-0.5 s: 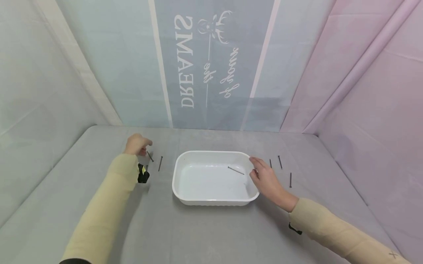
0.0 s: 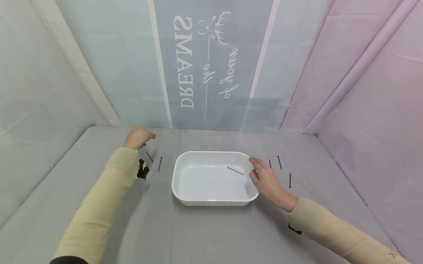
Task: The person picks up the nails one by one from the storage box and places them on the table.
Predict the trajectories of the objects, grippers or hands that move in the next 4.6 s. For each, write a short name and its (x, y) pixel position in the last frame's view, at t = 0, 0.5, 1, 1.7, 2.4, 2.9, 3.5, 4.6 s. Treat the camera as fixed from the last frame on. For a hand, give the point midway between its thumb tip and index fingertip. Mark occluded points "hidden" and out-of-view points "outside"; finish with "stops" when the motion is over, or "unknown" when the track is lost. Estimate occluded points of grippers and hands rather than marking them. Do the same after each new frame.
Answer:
left hand: (151, 138) (160, 133) (173, 130) (196, 131) (217, 136) (228, 143) (237, 155) (240, 172)

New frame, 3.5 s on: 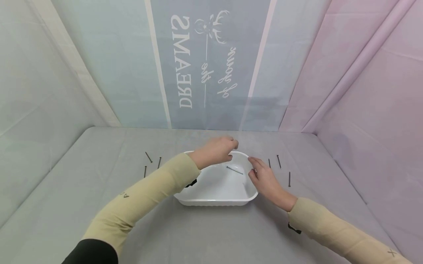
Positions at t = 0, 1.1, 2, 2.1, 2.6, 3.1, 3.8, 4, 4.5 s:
dark metal nail: (235, 170) (235, 170) (236, 173) (236, 173) (237, 171) (235, 168) (233, 171) (232, 171) (225, 166)
left hand: (236, 154) (239, 171) (239, 173) (238, 173) (238, 173) (236, 171) (234, 171) (232, 172) (224, 167)

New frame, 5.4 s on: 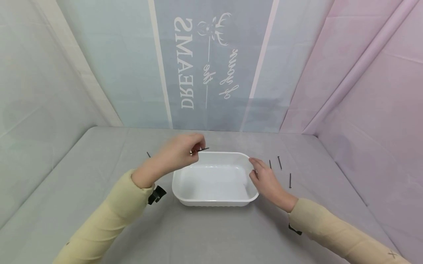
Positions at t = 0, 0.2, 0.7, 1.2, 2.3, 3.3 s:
dark metal nail: (200, 150) (189, 144) (166, 136) (150, 132) (134, 148) (133, 164)
left hand: (200, 152) (191, 147) (167, 138) (151, 134) (136, 148) (137, 162)

